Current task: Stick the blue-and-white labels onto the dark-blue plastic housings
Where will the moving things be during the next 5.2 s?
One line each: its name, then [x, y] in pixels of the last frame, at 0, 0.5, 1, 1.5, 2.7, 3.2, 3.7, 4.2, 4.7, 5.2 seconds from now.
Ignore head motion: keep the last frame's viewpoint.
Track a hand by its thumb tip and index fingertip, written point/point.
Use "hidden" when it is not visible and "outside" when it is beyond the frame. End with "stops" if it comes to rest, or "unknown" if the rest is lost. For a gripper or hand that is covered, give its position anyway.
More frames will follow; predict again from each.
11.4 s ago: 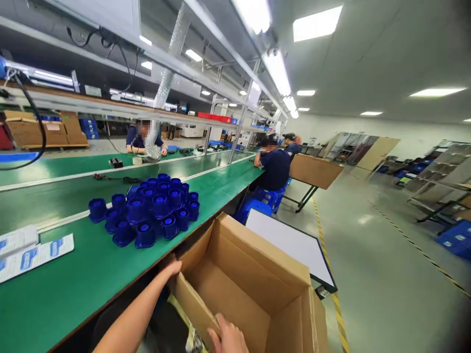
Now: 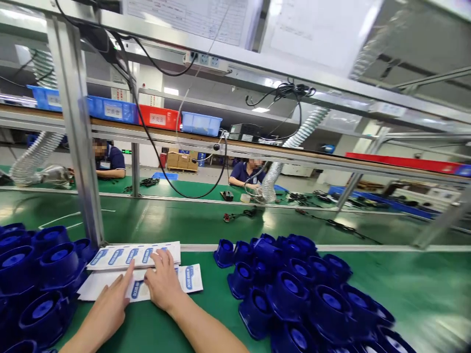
blue-and-white label: [193, 277] [189, 275] [259, 217] [246, 202] hidden [201, 294] [191, 269] [195, 295] [183, 332] [180, 336]
dark-blue plastic housing: [244, 253] [244, 253] [244, 253] [239, 235] [165, 329] [161, 321] [172, 333] [161, 325] [161, 326] [162, 322]
left hand: [119, 297]/[131, 263] [119, 301]/[134, 268] [160, 324]/[169, 289] [169, 334]/[174, 294] [146, 288]/[172, 293] [143, 286]/[159, 287] [158, 292]/[174, 299] [153, 288]/[157, 294] [155, 289]/[160, 292] [158, 287]/[162, 296]
right hand: [145, 280]/[148, 276] [198, 300]/[191, 279] [266, 259]/[263, 228] [243, 245]/[247, 212] unknown

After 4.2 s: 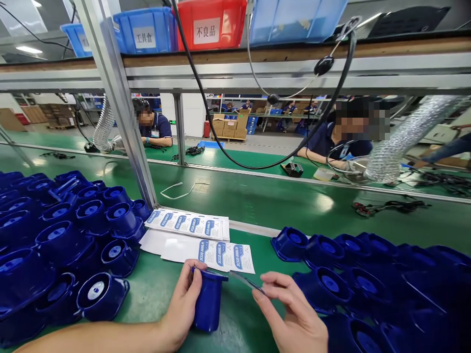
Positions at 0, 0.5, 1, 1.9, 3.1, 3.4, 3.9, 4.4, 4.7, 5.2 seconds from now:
blue-and-white label: [247, 281] [231, 309] [225, 312] stops
right hand: [258, 294]/[263, 301] [238, 309]/[247, 325] [232, 305]/[244, 329] [231, 306]/[243, 329] [233, 310]/[244, 331] [233, 310]/[244, 332] [234, 311]/[245, 332] [233, 309]/[245, 332] [232, 310]/[245, 332] [233, 306]/[245, 328]

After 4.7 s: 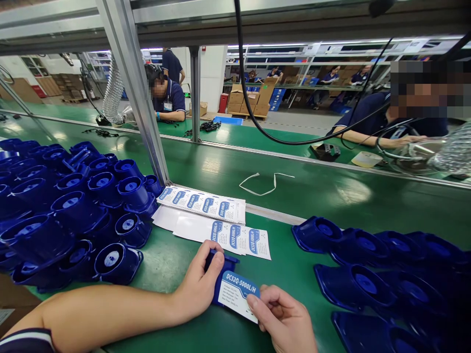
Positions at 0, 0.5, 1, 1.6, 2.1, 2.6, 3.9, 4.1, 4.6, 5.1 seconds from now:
right hand: [247, 294]/[259, 315] [249, 291]/[259, 312] [254, 297]/[264, 318] [249, 296]/[259, 317] [248, 297]/[259, 317] [248, 298]/[259, 318] [248, 295]/[258, 314] [249, 299]/[258, 318] [257, 296]/[266, 320] [249, 296]/[260, 319]

